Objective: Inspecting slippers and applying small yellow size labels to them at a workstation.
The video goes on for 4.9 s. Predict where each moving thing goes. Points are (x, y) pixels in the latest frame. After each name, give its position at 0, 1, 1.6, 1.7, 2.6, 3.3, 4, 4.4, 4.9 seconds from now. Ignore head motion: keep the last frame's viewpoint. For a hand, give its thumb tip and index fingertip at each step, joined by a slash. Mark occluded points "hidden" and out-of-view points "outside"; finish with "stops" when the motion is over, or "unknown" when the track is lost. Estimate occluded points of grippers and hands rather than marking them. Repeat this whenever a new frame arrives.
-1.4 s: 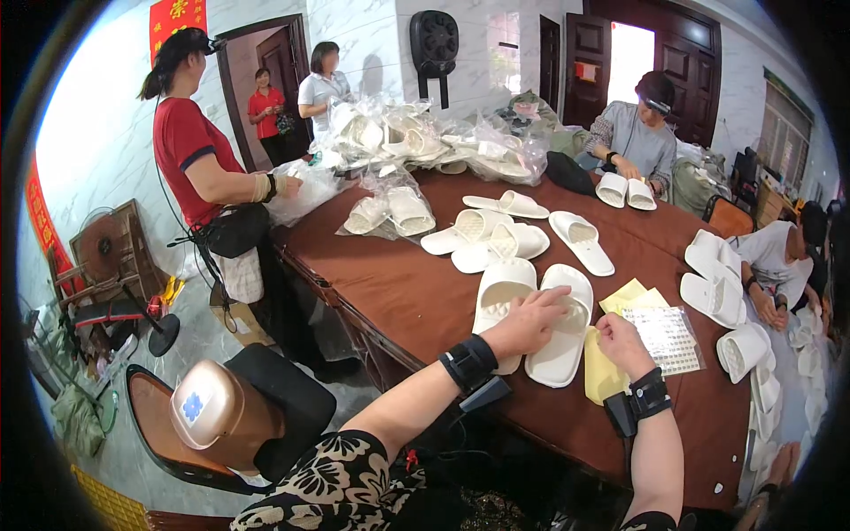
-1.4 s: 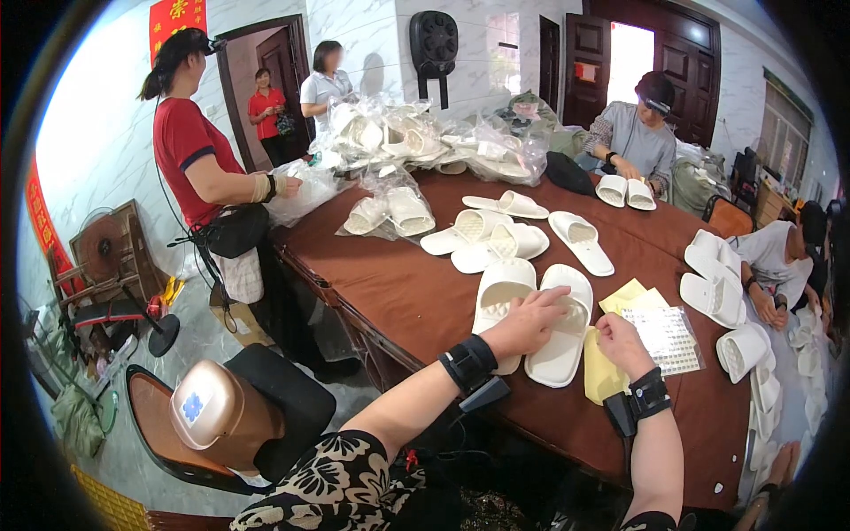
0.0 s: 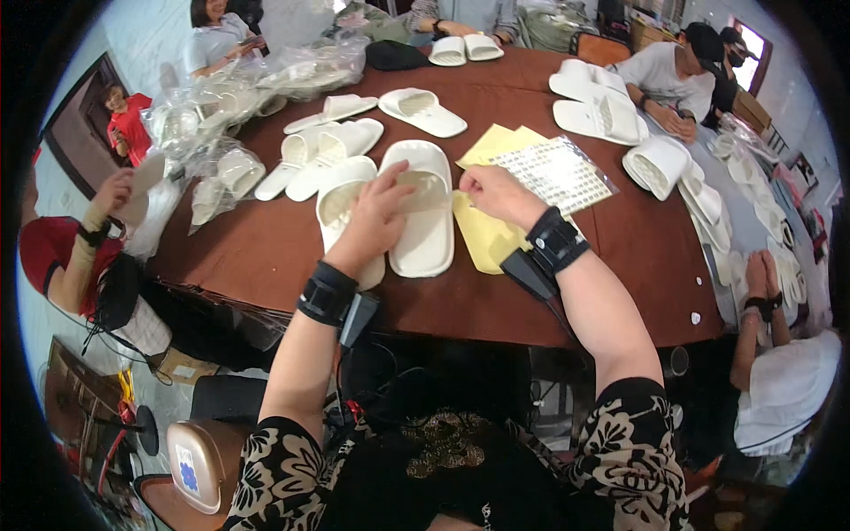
left hand: (394, 217)/(412, 190) (364, 196)/(381, 178) (367, 194)/(381, 181) (372, 198)/(386, 185) (374, 195)/(386, 185) (371, 193)/(383, 179) (370, 190)/(382, 177) (392, 214)/(409, 209) (406, 225)/(425, 219)
right hand: (474, 190)/(468, 187) (502, 195)/(498, 196) (497, 207)/(499, 206) (498, 207)/(499, 207) (504, 209)/(500, 208) (427, 208)/(420, 201) (436, 210)/(425, 209) (438, 210)/(421, 202) (440, 209)/(424, 201)

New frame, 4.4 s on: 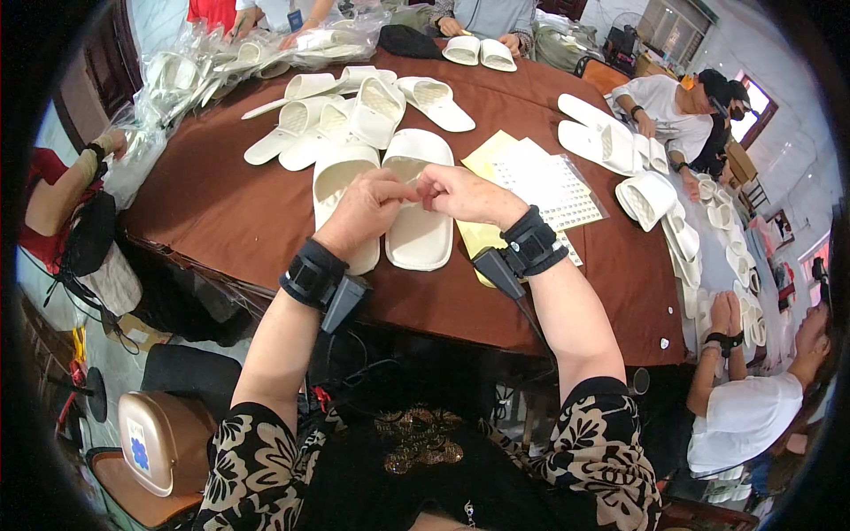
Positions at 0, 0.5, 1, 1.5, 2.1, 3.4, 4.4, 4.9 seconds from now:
left hand: (391, 200)/(409, 198) (402, 214)/(424, 211) (401, 219)/(422, 215) (399, 213)/(418, 210) (393, 210)/(414, 212) (396, 210)/(412, 209) (392, 208)/(405, 207) (390, 188)/(397, 188)
right hand: (437, 204)/(421, 194) (438, 203)/(422, 193) (430, 200)/(423, 190) (427, 198)/(419, 192) (429, 188)/(419, 181) (437, 195)/(422, 194) (440, 187)/(431, 183) (417, 184)/(411, 175)

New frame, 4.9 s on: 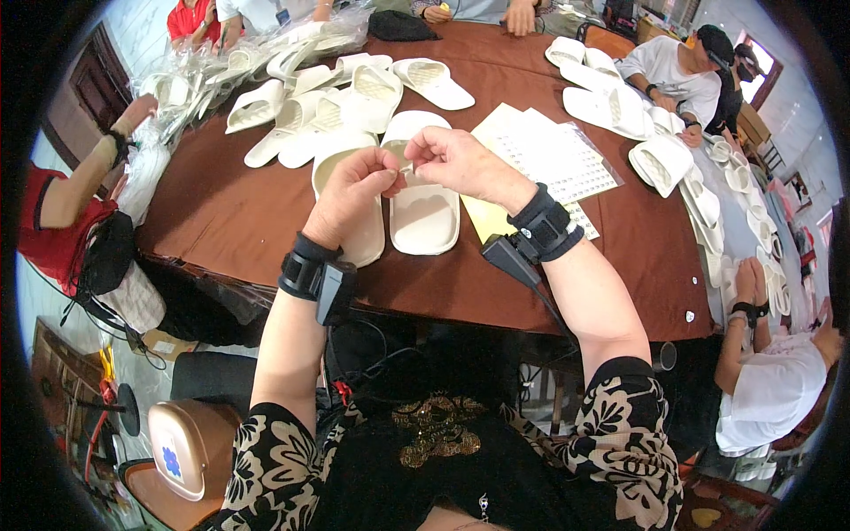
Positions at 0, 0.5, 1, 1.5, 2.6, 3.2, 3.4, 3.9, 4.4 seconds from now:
white slipper (right foot): (422, 190) (422, 190) (422, 190) (422, 190) (422, 190) (422, 190) (424, 182) (423, 195) (524, 70)
white slipper (left foot): (345, 195) (345, 195) (345, 195) (345, 195) (345, 195) (345, 195) (350, 196) (340, 210) (424, 156)
small size sticker: (405, 169) (407, 176) (423, 191) (427, 189) (425, 194) stops
left hand: (391, 175)/(397, 173) (397, 178)/(403, 176) (389, 174)/(400, 160) (404, 211)/(419, 196) (396, 221)/(415, 208) (292, 144)/(303, 132) (320, 141)/(329, 132) (321, 176)/(326, 155) (283, 141)/(288, 138)
right hand: (418, 167)/(411, 159) (410, 171)/(403, 158) (433, 181)/(424, 173) (450, 185)/(442, 177) (455, 196)/(441, 193) (459, 133)/(453, 126) (441, 150)/(432, 117) (426, 170)/(417, 126) (558, 8)/outside

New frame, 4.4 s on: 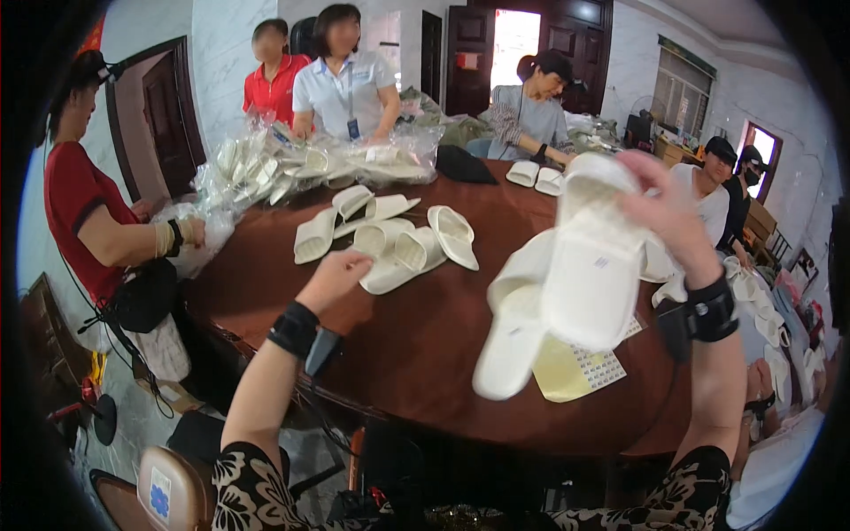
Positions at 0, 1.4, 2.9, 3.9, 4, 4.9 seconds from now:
white slipper (right foot): (594, 255) (686, 330) stops
white slipper (left foot): (518, 319) (720, 358) stops
white slipper (right foot): (404, 260) (404, 260) (404, 260) (399, 259) (408, 265) (467, 294)
white slipper (left foot): (368, 246) (368, 246) (368, 246) (374, 235) (381, 239) (423, 317)
left hand: (368, 265)/(370, 261) (344, 281)/(355, 126) (380, 182)/(398, 132) (386, 259)/(390, 249) (395, 263)/(394, 257) (458, 317)/(445, 308)
right hand: (621, 201)/(620, 160) (734, 430)/(770, 328) (490, 422)/(484, 411) (502, 298)/(488, 296) (512, 299)/(492, 297) (532, 296)/(521, 293)

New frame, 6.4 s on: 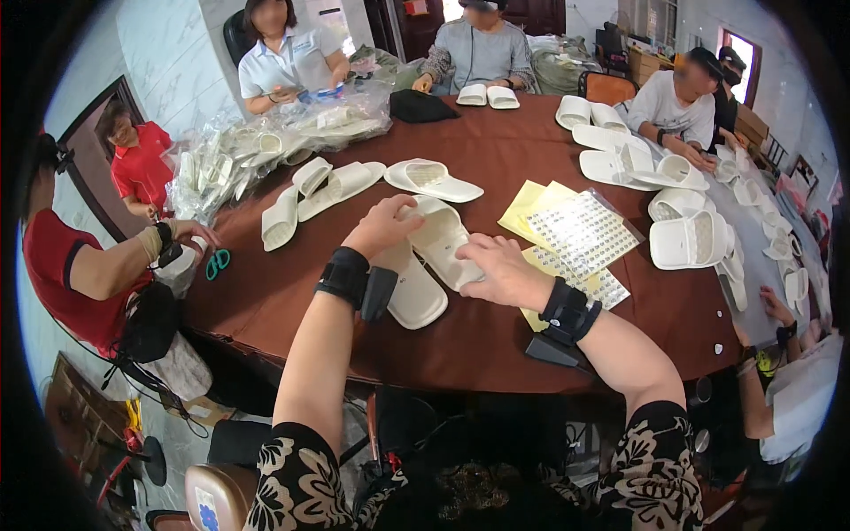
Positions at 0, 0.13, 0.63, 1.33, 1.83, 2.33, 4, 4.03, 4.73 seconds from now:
white slipper (right foot): (445, 243) (448, 246) (450, 248) (461, 261) (465, 268) stops
small size sticker: (450, 248) (450, 248) (450, 248) (450, 248) (460, 278) (461, 280) (452, 274) (452, 274) (489, 259)
left hand: (418, 220)/(408, 205) (419, 223)/(411, 209) (422, 225)/(416, 209) (428, 232)/(424, 218) (435, 244)/(434, 223) stops
right hand: (468, 289)/(464, 259) (476, 291)/(469, 264) (520, 232)/(518, 223) (485, 255)/(471, 246) (477, 273)/(459, 264) (478, 272)/(459, 264) (469, 267)/(458, 259) (469, 267)/(458, 259) (506, 244)/(494, 234)

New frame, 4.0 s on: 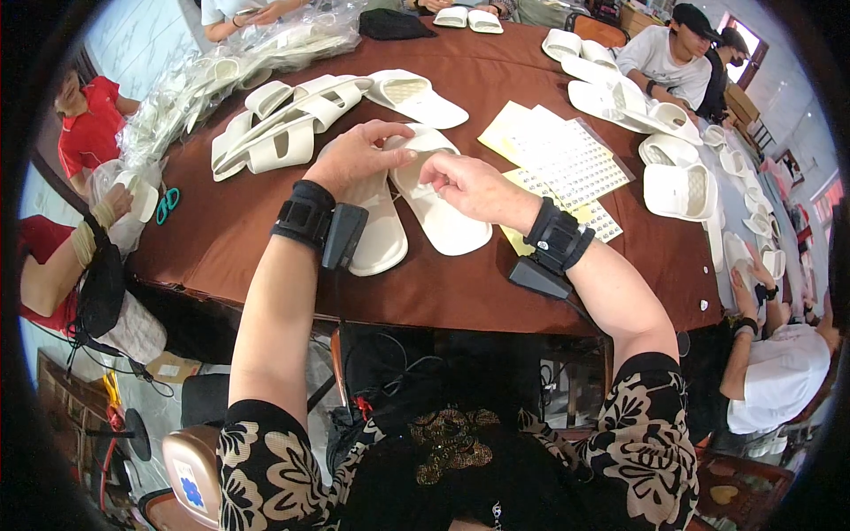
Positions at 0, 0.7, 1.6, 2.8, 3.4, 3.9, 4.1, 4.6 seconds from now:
small size sticker: (433, 187) (487, 167) (508, 198) (533, 213) hidden hidden hidden hidden
left hand: (410, 157)/(409, 134) (410, 157)/(408, 137) (410, 155)/(407, 135) (470, 194)/(487, 183) (494, 222)/(516, 221) (496, 230)/(515, 220) (498, 230)/(516, 219) (501, 238)/(516, 227)
right hand: (443, 187)/(431, 178) (490, 162)/(476, 150) (521, 202)/(515, 194) (527, 217)/(520, 196) (524, 218)/(517, 196) (536, 212)/(523, 199) stops

